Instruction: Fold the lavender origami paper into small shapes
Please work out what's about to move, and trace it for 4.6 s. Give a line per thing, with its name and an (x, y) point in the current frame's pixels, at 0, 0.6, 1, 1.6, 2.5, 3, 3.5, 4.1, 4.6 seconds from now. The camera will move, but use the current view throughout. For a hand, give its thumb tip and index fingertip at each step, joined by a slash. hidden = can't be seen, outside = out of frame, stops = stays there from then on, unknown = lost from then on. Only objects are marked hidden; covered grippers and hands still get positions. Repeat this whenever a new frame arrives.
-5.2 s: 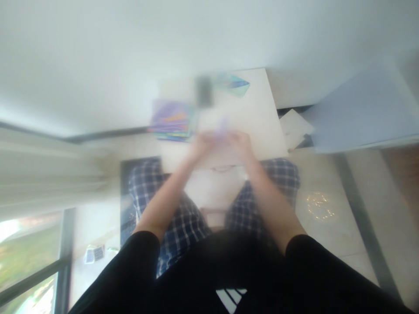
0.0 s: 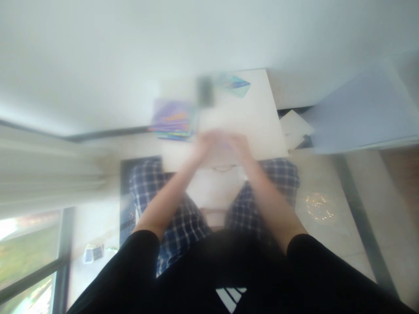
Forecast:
lavender origami paper: (221, 139) (220, 140) (220, 140) (219, 137) (220, 135) (220, 133) (217, 135) (215, 132) (220, 129)
right hand: (222, 133)/(222, 144) (224, 134)/(219, 141) (221, 135)/(218, 140) (221, 134)/(220, 143) (231, 130)/(232, 137) (231, 128)/(223, 134) (222, 136)/(225, 138) (219, 135)/(222, 143) (223, 131)/(223, 134)

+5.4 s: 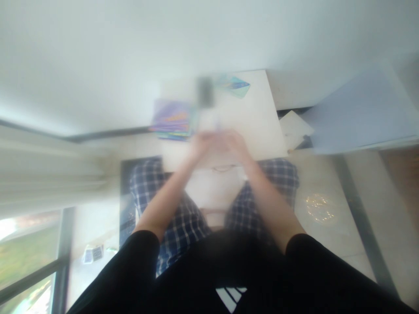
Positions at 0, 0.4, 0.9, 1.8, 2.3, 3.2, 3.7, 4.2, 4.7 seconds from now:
left hand: (217, 137)/(216, 138) (212, 136)/(211, 134) (214, 138)/(215, 135) (214, 137)/(216, 136) (214, 138)/(215, 133) (215, 135)/(217, 134) (214, 135)/(216, 132) (208, 130)/(202, 120) (207, 126)/(210, 121)
right hand: (223, 135)/(221, 135) (223, 132)/(222, 128) (221, 135)/(222, 136) (219, 138)/(219, 135) (218, 137)/(219, 134) (226, 130)/(231, 130) (225, 132)/(228, 131) (228, 130)/(227, 129) (226, 128)/(224, 127)

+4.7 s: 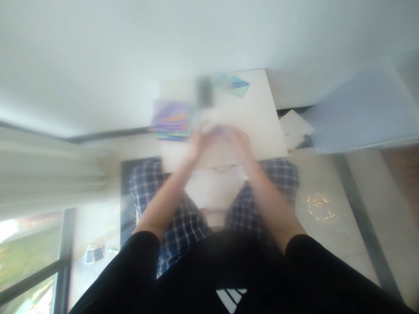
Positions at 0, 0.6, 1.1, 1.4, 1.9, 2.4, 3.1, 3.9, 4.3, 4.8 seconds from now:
lavender origami paper: (218, 132) (219, 136) (221, 134) (222, 134) (218, 134) (220, 134) (219, 133) (218, 134) (218, 145) (217, 138)
left hand: (206, 126)/(210, 122) (216, 137)/(218, 135) (211, 136)/(209, 126) (210, 134)/(208, 129) (209, 133)/(208, 130) (211, 136)/(213, 132) (210, 133)/(207, 128) (214, 135)/(210, 131) (208, 137)/(210, 135) (212, 137)/(213, 127)
right hand: (226, 128)/(223, 126) (217, 139)/(217, 128) (218, 137)/(218, 130) (218, 136)/(218, 133) (221, 134)/(217, 133) (224, 131)/(228, 125) (225, 128)/(231, 125) (224, 131)/(228, 128) (221, 139)/(219, 135) (222, 135)/(218, 129)

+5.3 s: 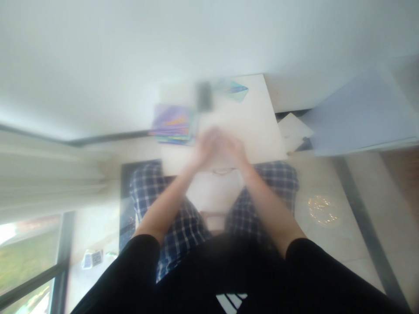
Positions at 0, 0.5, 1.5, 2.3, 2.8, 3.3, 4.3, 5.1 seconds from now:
left hand: (216, 140)/(215, 128) (214, 139)/(214, 134) (215, 138)/(213, 141) (211, 139)/(210, 136) (210, 139)/(209, 134) (211, 137)/(206, 128) (218, 143)/(215, 139) (212, 141)/(211, 140)

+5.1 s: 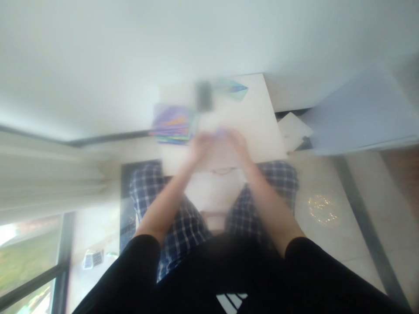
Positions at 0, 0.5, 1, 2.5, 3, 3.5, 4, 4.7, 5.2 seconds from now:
right hand: (221, 137)/(222, 132) (221, 138)/(222, 134) (221, 138)/(222, 134) (219, 139)/(221, 140) (220, 138)/(224, 135) (218, 138)/(217, 142) (219, 138)/(219, 137) (219, 139)/(216, 138) (222, 138)/(224, 138)

